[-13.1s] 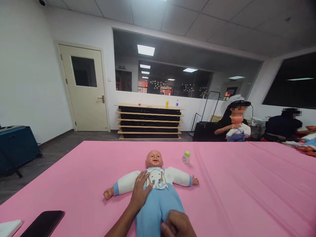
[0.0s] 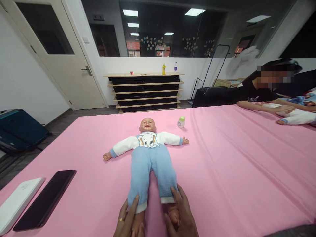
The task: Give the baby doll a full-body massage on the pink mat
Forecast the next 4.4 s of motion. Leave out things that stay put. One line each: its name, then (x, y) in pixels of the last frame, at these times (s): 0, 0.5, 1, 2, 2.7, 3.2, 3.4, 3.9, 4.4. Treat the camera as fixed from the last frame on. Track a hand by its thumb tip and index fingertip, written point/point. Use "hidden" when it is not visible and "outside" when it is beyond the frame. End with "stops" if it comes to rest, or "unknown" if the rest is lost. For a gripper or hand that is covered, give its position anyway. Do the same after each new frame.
right hand: (173, 212)/(175, 188) (176, 216)/(171, 190) (177, 212)/(175, 190) (153, 148)/(151, 139) (154, 149)/(152, 140) (155, 142)/(152, 136) (153, 138)/(149, 133) (153, 140)/(150, 140) (151, 139)/(149, 138)

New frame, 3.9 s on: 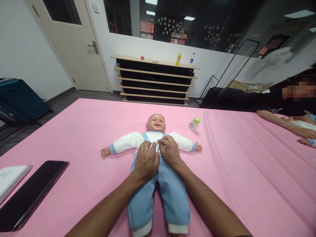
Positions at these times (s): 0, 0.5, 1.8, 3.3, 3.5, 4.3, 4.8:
baby doll in blue and white outfit: (157, 163) (157, 164) (156, 161) (157, 163) (158, 160) (156, 160) (155, 153)
left hand: (158, 152)/(158, 142) (158, 152)/(158, 144) (159, 154)/(161, 141) (162, 148)/(163, 137) (161, 148)/(163, 137) (149, 116)/(151, 115) (154, 117)/(152, 115)

